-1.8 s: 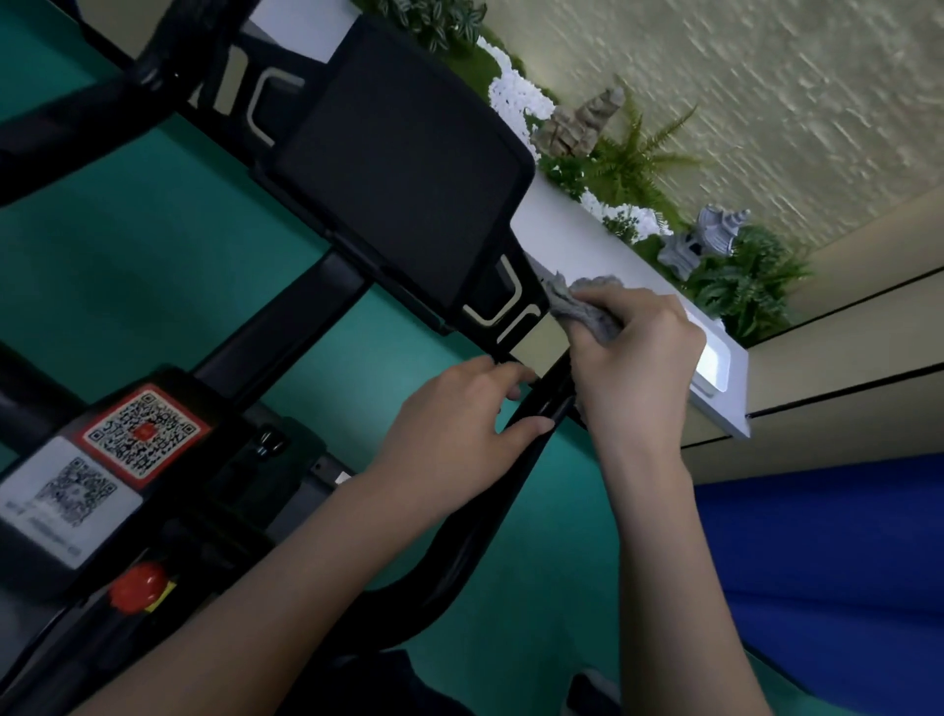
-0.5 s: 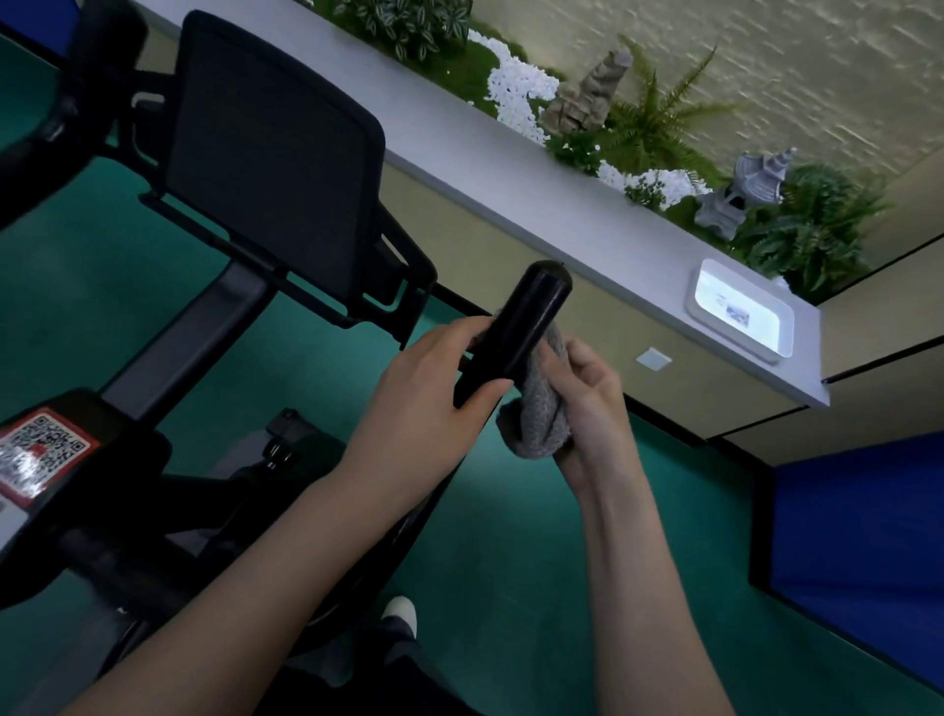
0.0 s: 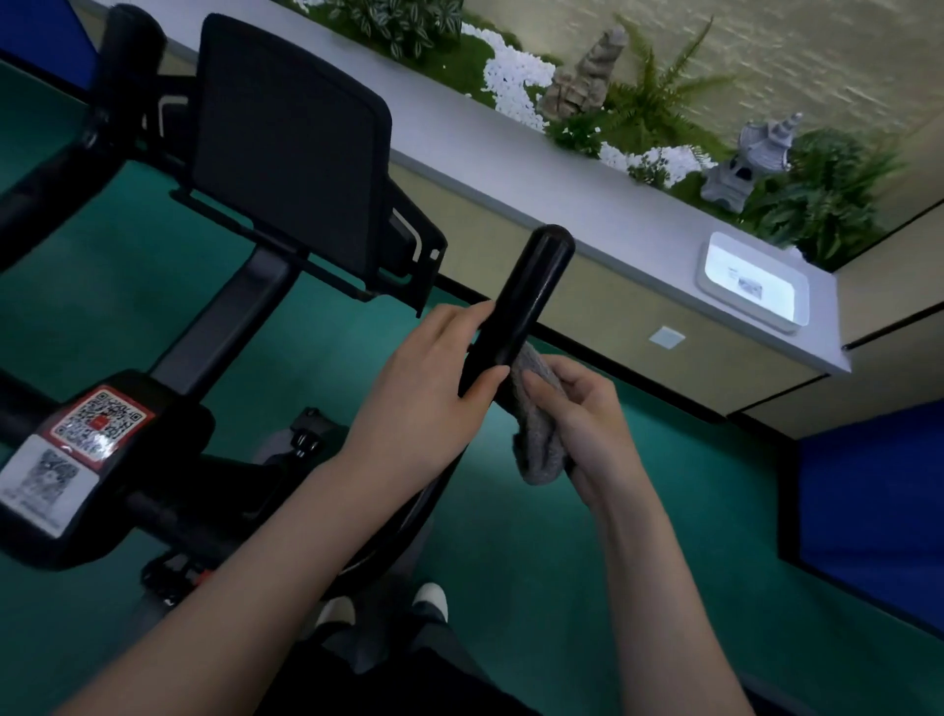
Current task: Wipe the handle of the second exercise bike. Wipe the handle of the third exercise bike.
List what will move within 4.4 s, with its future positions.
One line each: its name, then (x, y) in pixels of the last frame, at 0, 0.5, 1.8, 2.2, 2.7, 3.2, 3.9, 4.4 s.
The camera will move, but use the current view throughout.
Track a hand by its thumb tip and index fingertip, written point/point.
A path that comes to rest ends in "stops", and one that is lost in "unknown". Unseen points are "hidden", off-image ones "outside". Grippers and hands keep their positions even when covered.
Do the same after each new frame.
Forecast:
gray cleaning cloth: (537, 415) (597, 508) (856, 523) (815, 347) (765, 197) (647, 107) (498, 14) outside
left hand: (505, 365)/(502, 298) (537, 463)/(537, 389) (623, 487)/(601, 441) (628, 372)/(604, 337) (630, 251)/(589, 232) (570, 150)/(514, 171) (438, 65)/(403, 104) (371, 44)/(339, 94)
right hand: (521, 377)/(512, 369) (602, 470)/(601, 464) (857, 498)/(849, 489) (805, 329)/(813, 319) (757, 184)/(755, 178) (635, 102)/(636, 92) (485, 10)/(483, 2) outside

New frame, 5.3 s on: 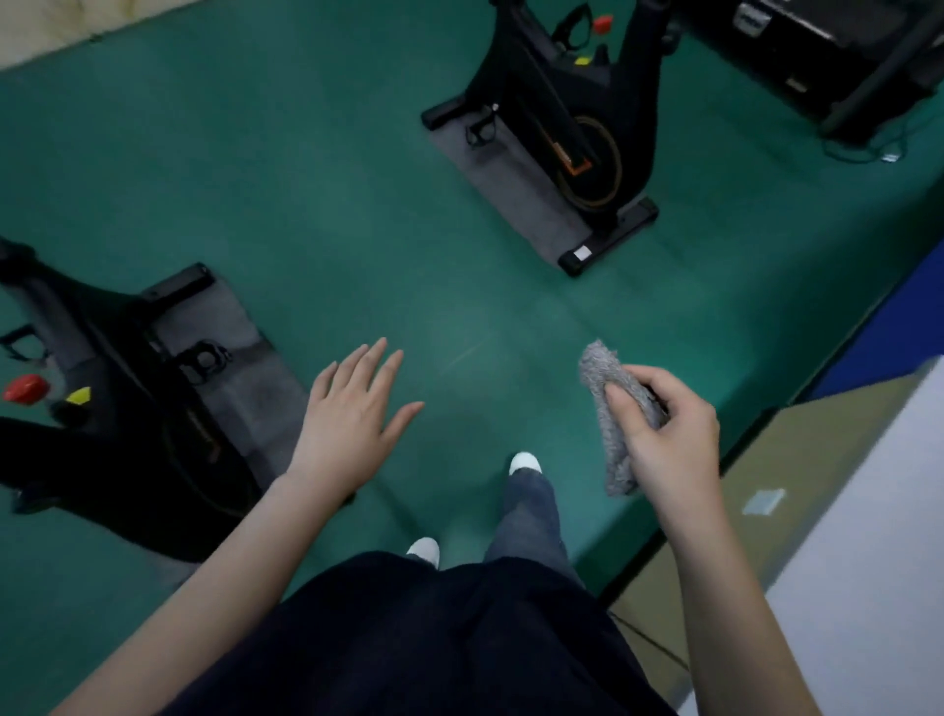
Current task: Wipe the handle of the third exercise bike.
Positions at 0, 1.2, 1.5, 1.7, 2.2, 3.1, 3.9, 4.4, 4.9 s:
gray cleaning cloth: (615, 415) (418, 13) outside outside outside outside outside outside outside
left hand: (414, 405)/(391, 353) (329, 126)/(284, 121) (273, 90)/(223, 100) (247, 65)/(196, 81) (187, 135)/(147, 176) outside/(29, 300) outside outside outside
right hand: (605, 388)/(606, 377) (402, 11)/outside outside outside outside outside outside outside outside

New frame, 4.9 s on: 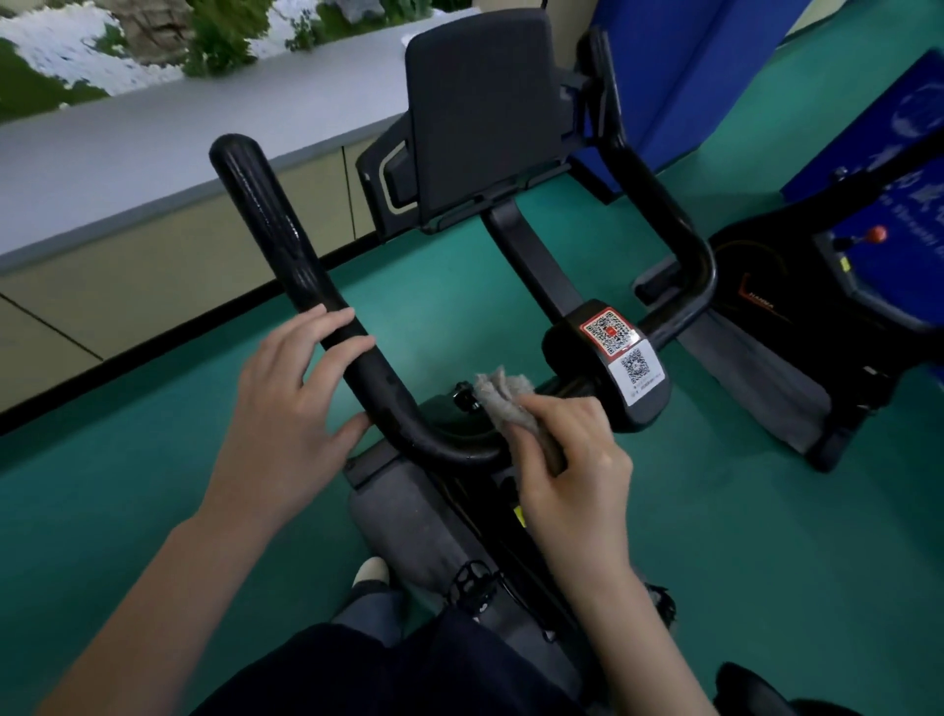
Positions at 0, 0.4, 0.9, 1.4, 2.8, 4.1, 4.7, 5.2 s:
gray cleaning cloth: (512, 413) (539, 384) (460, 412) (450, 409) (591, 428) (386, 425) (433, 430) (428, 409)
left hand: (363, 421)/(364, 345) (364, 422)/(361, 345) (367, 427)/(361, 347) (367, 420)/(362, 345) (370, 418)/(359, 341) (313, 334)/(319, 269) (264, 220)/(236, 125) (274, 241)/(249, 150)
right hand: (514, 420)/(514, 400) (541, 390)/(535, 369) (468, 395)/(470, 386) (444, 401)/(445, 403) (578, 442)/(593, 438) (393, 419)/(404, 413) (444, 381)/(440, 380) (430, 358)/(419, 355)

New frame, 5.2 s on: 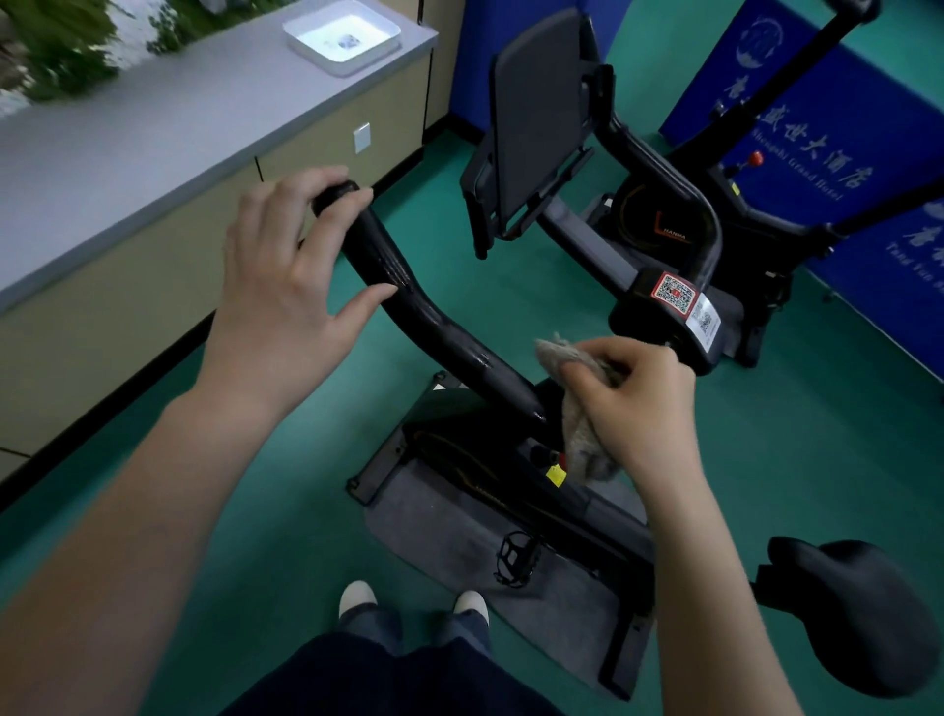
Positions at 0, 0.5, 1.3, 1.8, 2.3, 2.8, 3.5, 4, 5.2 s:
gray cleaning cloth: (578, 402) (531, 392) (485, 350) (511, 371) (500, 394) (517, 399) (490, 368) (549, 441) (408, 357)
left hand: (391, 280)/(352, 192) (391, 279)/(351, 191) (381, 299)/(303, 220) (413, 336)/(354, 262) (373, 338)/(354, 263) (448, 444)/(420, 412) (585, 434)/(515, 425) (599, 433)/(551, 440) (512, 393)/(471, 389)
right hand: (561, 356)/(556, 356) (520, 367)/(513, 346) (470, 326)/(459, 309) (505, 376)/(490, 369) (503, 398)/(487, 403) (516, 406)/(501, 406) (482, 369)/(465, 366) (548, 442)/(531, 455) (399, 352)/(397, 355)

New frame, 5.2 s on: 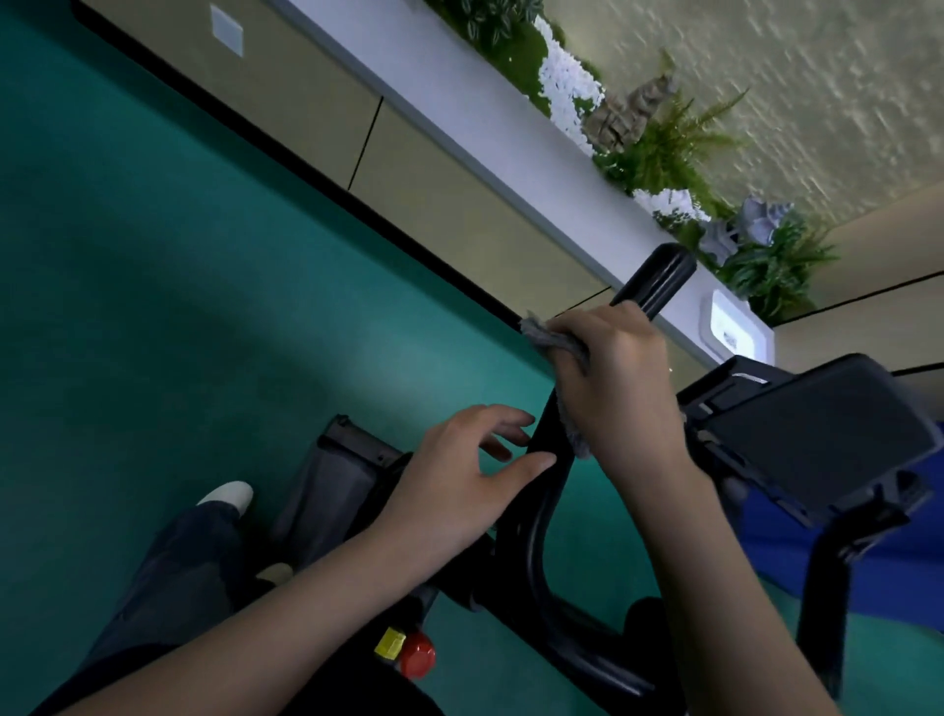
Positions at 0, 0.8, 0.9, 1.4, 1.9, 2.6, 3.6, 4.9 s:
gray cleaning cloth: (558, 348) (646, 286) (639, 310) (675, 291) (631, 350) (607, 394) (681, 308) (692, 254)
left hand: (555, 455)/(541, 418) (562, 397)/(575, 359) (566, 384)/(582, 349) (566, 374)/(591, 342) (569, 371)/(595, 342) (574, 372)/(592, 344) (577, 347)/(603, 319) (606, 331)/(615, 305)
right hand: (562, 337)/(556, 339) (662, 311)/(662, 288) (653, 333)/(654, 311) (690, 306)/(703, 292) (630, 370)/(665, 339) (609, 388)/(621, 362) (690, 317)/(717, 288) (695, 235)/(686, 205)

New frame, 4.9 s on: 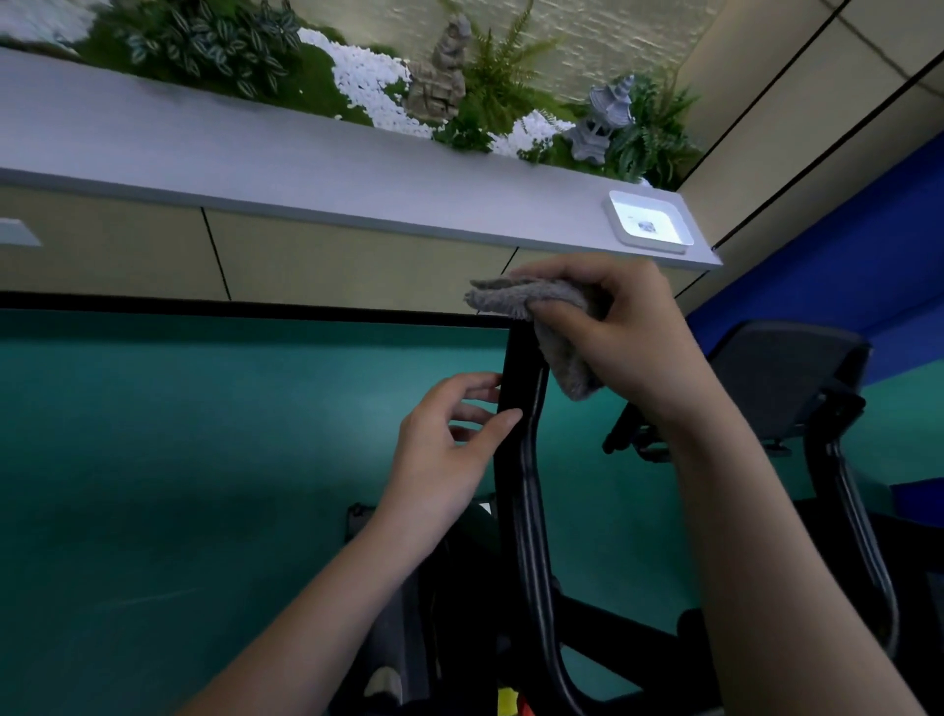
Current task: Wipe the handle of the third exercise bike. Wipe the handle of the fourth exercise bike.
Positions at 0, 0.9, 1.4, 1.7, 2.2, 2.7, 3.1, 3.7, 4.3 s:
gray cleaning cloth: (546, 317) (479, 378) (552, 279) (566, 324) (567, 325) (550, 371) (581, 376) (462, 564) outside
left hand: (514, 412)/(509, 382) (504, 432)/(500, 411) (511, 434)/(504, 408) (513, 430)/(508, 404) (517, 413)/(510, 380) (508, 413)/(512, 379) (507, 418)/(504, 382) (372, 636)/(336, 554) outside
right hand: (538, 298)/(514, 274) (492, 393)/(475, 368) (551, 263)/(542, 253) (559, 318)/(539, 314) (575, 312)/(549, 301) (561, 367)/(557, 338) (599, 364)/(595, 331) (471, 544)/(458, 511) outside

